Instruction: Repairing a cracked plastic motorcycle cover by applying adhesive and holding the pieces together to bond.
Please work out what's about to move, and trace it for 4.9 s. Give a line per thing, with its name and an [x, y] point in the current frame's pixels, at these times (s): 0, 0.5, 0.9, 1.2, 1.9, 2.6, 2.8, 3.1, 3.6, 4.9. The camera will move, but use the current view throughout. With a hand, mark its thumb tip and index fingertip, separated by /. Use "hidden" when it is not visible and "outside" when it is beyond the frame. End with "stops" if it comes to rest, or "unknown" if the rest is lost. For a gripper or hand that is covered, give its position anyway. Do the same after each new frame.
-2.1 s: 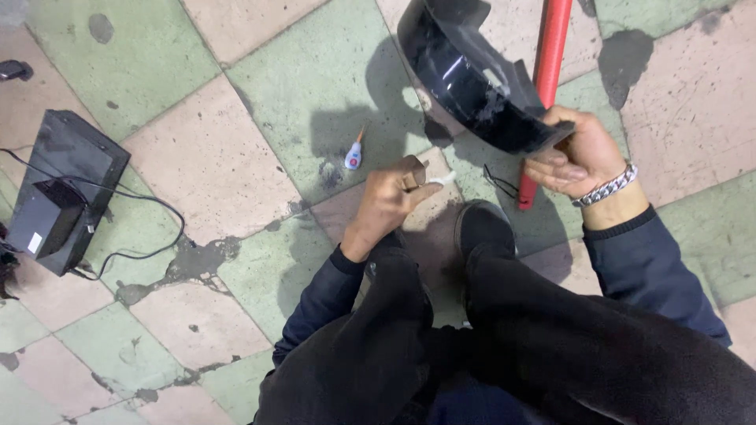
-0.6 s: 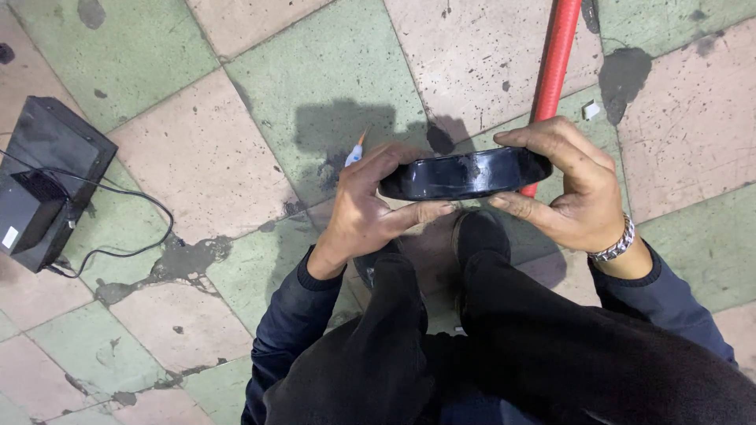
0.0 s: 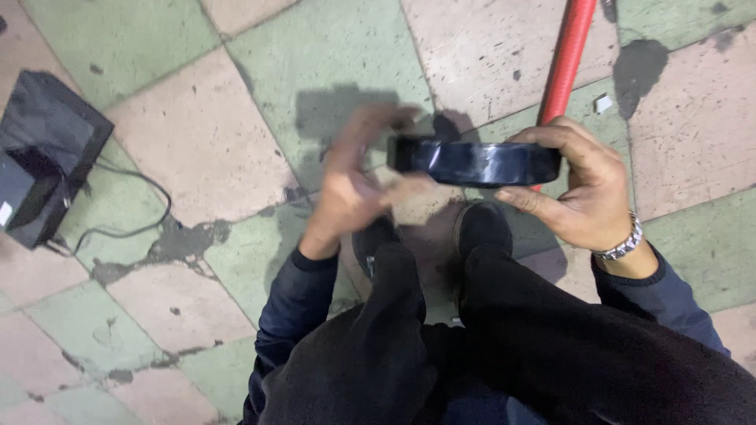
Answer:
black plastic motorcycle cover: [475, 163] [476, 148] [461, 149] [458, 150] [453, 157] [457, 154] stops
left hand: [430, 183]/[402, 109] [319, 161]/[313, 152] [325, 156]/[323, 153] [323, 156]/[319, 148] [324, 152]/[325, 152] [447, 176]/[448, 164] [447, 178]/[449, 167] [442, 193]/[446, 170] [450, 210]/[454, 172] [468, 222]/[468, 168]
right hand: [495, 196]/[517, 144] [508, 193]/[543, 144] [501, 195]/[531, 151] [496, 194]/[525, 154] [475, 198]/[497, 156] [466, 200]/[487, 155] [471, 199]/[489, 155] [472, 198]/[495, 152] stops

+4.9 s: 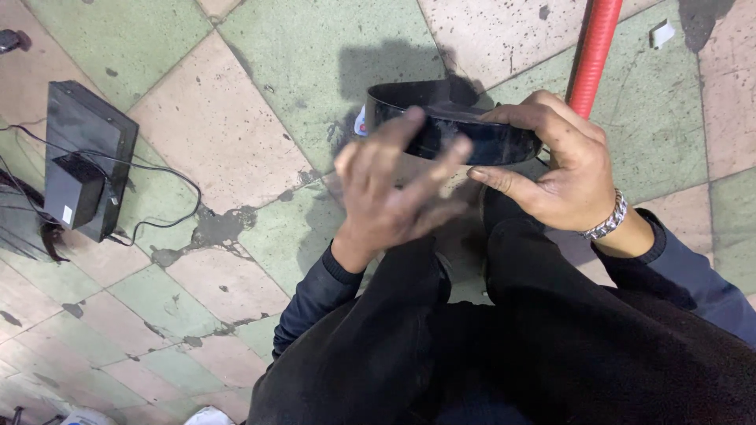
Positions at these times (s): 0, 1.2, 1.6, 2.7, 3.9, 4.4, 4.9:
black plastic motorcycle cover: [455, 125] [457, 127] [463, 138] [464, 129] [462, 114] stops
left hand: [467, 205]/[460, 143] [458, 240]/[462, 180] [450, 206]/[419, 146] [463, 213]/[451, 161] [462, 190]/[421, 118] [331, 171]/[337, 190] [370, 127]/[358, 133]
right hand: [473, 175]/[493, 116] [477, 176]/[504, 121] [491, 185]/[514, 134] [481, 183]/[499, 126] [487, 164]/[506, 113] [488, 164]/[512, 112] [491, 161]/[516, 111]

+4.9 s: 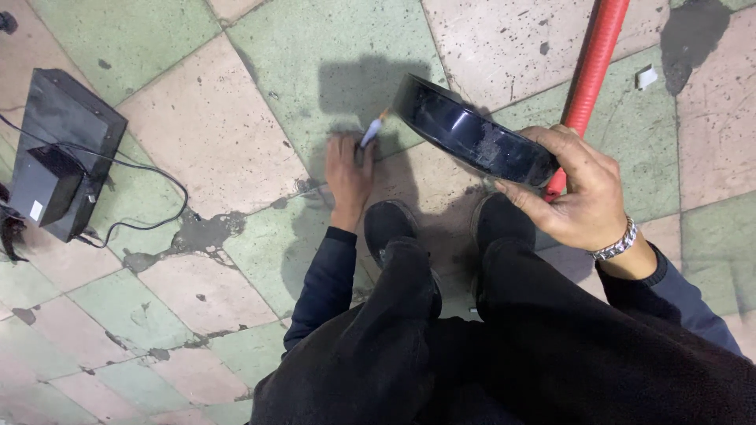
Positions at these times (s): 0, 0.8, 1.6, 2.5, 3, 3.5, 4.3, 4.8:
white glue bottle with orange nozzle: [371, 131] [369, 201] [400, 182] [398, 185] [398, 188] [372, 186] stops
left hand: [372, 142]/[359, 147] [348, 213]/[355, 210] [382, 184]/[380, 196] [379, 188]/[375, 206] [381, 190]/[379, 202] [349, 199]/[356, 214] stops
right hand: [500, 183]/[528, 139] [498, 189]/[523, 144] [496, 189]/[518, 149] [494, 188]/[514, 149] [496, 189]/[517, 148] [509, 200]/[538, 163] [495, 195]/[523, 158] [497, 196]/[525, 159]

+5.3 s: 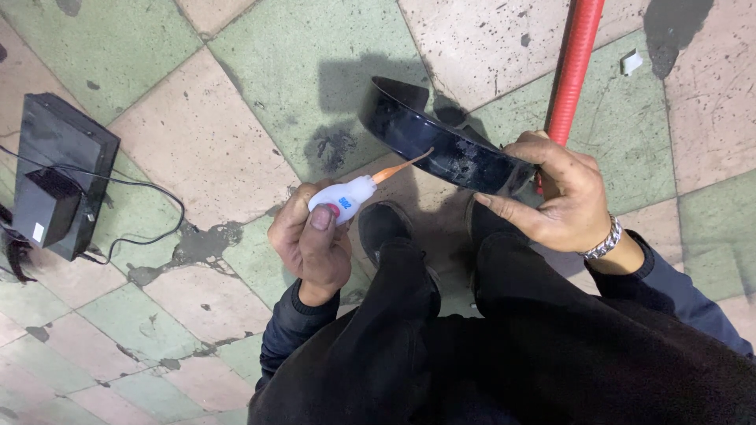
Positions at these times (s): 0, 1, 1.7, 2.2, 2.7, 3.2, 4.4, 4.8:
black plastic motorcycle cover: [446, 142] [700, 124] [587, 150] [464, 157] [460, 162] [461, 167] hidden hidden
white glue bottle with orange nozzle: [344, 197] [300, 188] [305, 170] [317, 167] [327, 168] [330, 170] hidden hidden
left hand: [323, 208]/[333, 217] [275, 198]/[290, 224] [286, 181]/[305, 196] [302, 182]/[320, 196] [313, 183]/[329, 199] [317, 184]/[336, 199] unknown
right hand: [479, 193]/[502, 157] [647, 103]/[667, 57] [582, 202]/[600, 144] [496, 221]/[520, 164] [490, 222]/[512, 169] [488, 219]/[509, 160] unknown

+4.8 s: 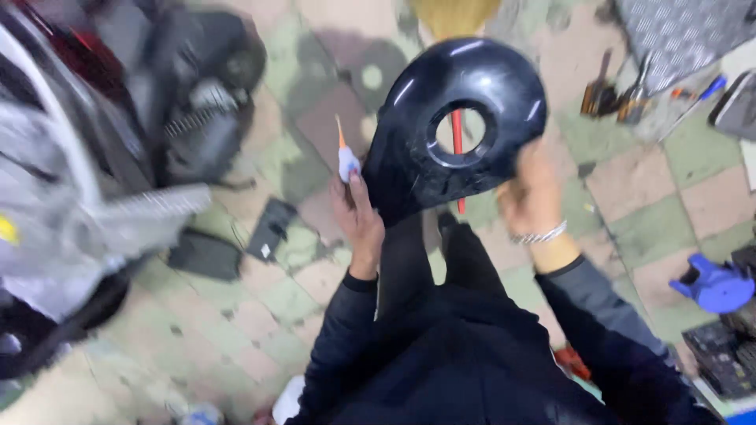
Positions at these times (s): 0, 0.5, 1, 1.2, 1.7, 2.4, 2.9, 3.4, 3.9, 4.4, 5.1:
black plastic motorcycle cover: [458, 130] outside outside hidden hidden hidden hidden hidden outside outside outside
white glue bottle with orange nozzle: [347, 162] outside outside hidden hidden hidden hidden hidden hidden hidden hidden
left hand: [354, 176]/[357, 174] outside outside unknown
right hand: [507, 146]/[500, 135] outside outside outside unknown

